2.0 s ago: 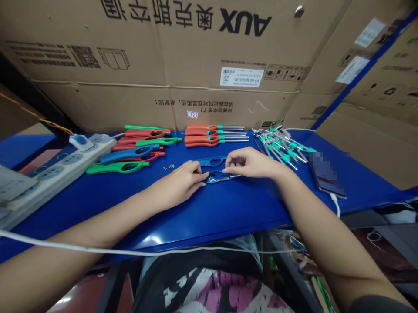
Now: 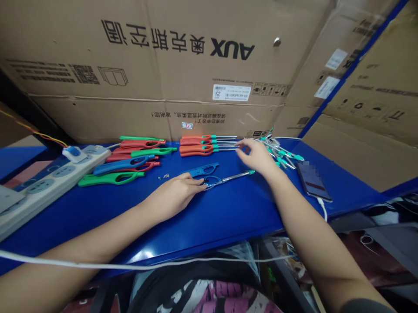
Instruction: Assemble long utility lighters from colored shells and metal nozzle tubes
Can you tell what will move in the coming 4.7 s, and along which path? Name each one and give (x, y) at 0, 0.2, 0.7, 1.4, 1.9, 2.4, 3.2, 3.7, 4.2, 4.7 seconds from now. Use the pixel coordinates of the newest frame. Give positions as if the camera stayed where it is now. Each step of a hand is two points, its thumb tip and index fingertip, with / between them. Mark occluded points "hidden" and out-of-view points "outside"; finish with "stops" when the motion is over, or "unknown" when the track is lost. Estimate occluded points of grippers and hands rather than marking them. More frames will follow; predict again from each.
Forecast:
small teal trigger piece: hidden hidden hidden hidden (226, 158) (225, 173) (207, 184) stops
left hand: (198, 189)/(209, 190) (198, 190)/(208, 191) (199, 189)/(208, 186) (197, 189)/(206, 186) (201, 190)/(208, 182) (203, 192)/(203, 193) (203, 192)/(203, 185) (204, 193)/(202, 185) (203, 192)/(202, 182) (203, 187)/(203, 185)
right hand: (238, 150)/(235, 147) (266, 147)/(263, 143) (266, 155)/(263, 151) (268, 149)/(268, 149) (227, 159)/(231, 157) (229, 178)/(231, 172) (215, 185)/(216, 187) (213, 185)/(215, 189) (208, 187)/(209, 184) (209, 190)/(207, 183)

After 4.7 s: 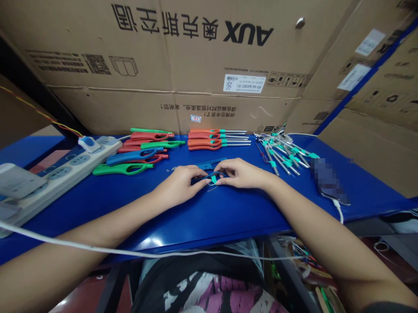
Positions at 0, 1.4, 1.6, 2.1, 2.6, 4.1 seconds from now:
blue lighter body with metal nozzle tube: (215, 180) (225, 179) (225, 179) (224, 179) (223, 179) (218, 179)
small white igniter with wire: hidden hidden hidden hidden (253, 133) (203, 168)
left hand: (211, 181)/(211, 180) (206, 185)/(217, 175) (205, 184)/(216, 175) (207, 185)/(215, 175) (213, 181)/(217, 168) (206, 168)/(203, 168)
right hand: (216, 185)/(215, 177) (278, 149)/(275, 140) (276, 152)/(275, 143) (275, 150)/(274, 148) (249, 138)/(253, 141) (215, 170)/(219, 168)

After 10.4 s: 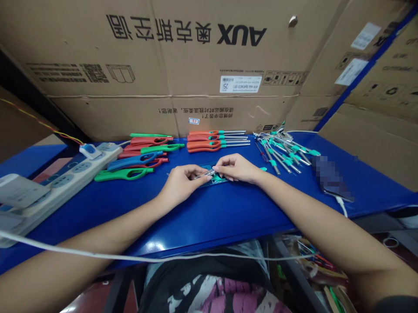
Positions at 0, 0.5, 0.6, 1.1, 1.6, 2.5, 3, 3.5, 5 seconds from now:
left hand: (213, 177)/(209, 175) (214, 175)/(210, 177) (214, 175)/(211, 177) (208, 175)/(207, 169) (208, 181)/(206, 178) (206, 181)/(208, 180) (204, 179)/(207, 179) (205, 180)/(210, 180) (212, 188)/(223, 180)
right hand: (212, 170)/(219, 173) (212, 169)/(217, 172) (211, 170)/(217, 172) (220, 151)/(221, 157) (218, 158)/(219, 159) (213, 176)/(211, 168) (216, 172)/(214, 168) (226, 177)/(225, 176) (230, 177)/(222, 177)

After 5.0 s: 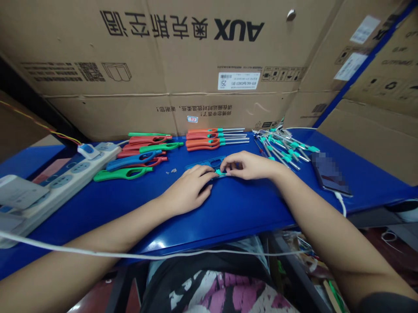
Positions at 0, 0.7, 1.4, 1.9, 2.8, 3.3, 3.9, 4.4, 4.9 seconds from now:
blue lighter body with metal nozzle tube: (219, 174) (219, 174) (218, 175) (218, 175) (217, 177) (217, 177) (213, 169) (213, 165) (207, 164)
blue shell cover half: (208, 163) (208, 163) (211, 163) (208, 164) (210, 175) (211, 175) (209, 167) (209, 164) (201, 165)
left hand: (211, 186)/(222, 178) (208, 183)/(220, 178) (202, 172)/(209, 168) (202, 172)/(205, 159) (204, 184)/(206, 174) (202, 184)/(204, 178) (200, 173)/(200, 170) (203, 171)/(201, 168) (203, 159)/(200, 174)
right hand: (229, 174)/(222, 175) (233, 173)/(228, 173) (227, 163)/(222, 163) (223, 155)/(224, 153) (222, 179)/(219, 169) (221, 180)/(220, 172) (219, 173)/(219, 169) (220, 166)/(218, 163) (217, 165)/(214, 163)

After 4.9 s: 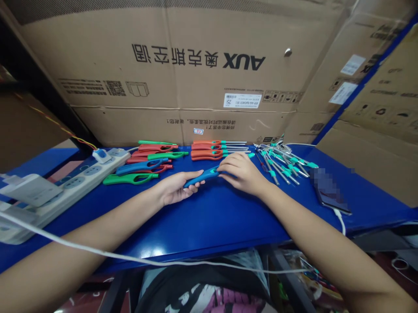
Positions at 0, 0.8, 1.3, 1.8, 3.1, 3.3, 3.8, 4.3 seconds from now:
blue lighter body with metal nozzle tube: (211, 174) (212, 171) (211, 170) (215, 175) (212, 185) (211, 183) (211, 184) (222, 183)
blue shell cover half: (206, 175) (207, 171) (205, 170) (211, 174) (209, 183) (207, 181) (208, 182) (218, 183)
left hand: (207, 169)/(203, 183) (199, 176)/(197, 174) (196, 175)/(195, 172) (202, 181)/(201, 177) (203, 188)/(200, 188) (204, 186)/(197, 192) (202, 188)/(200, 189) (206, 192)/(207, 182)
right hand: (220, 175)/(217, 174) (236, 167)/(234, 158) (239, 167)/(238, 162) (225, 176)/(225, 173) (220, 186)/(225, 188) (220, 184)/(224, 188) (220, 187)/(224, 190) (242, 181)/(241, 178)

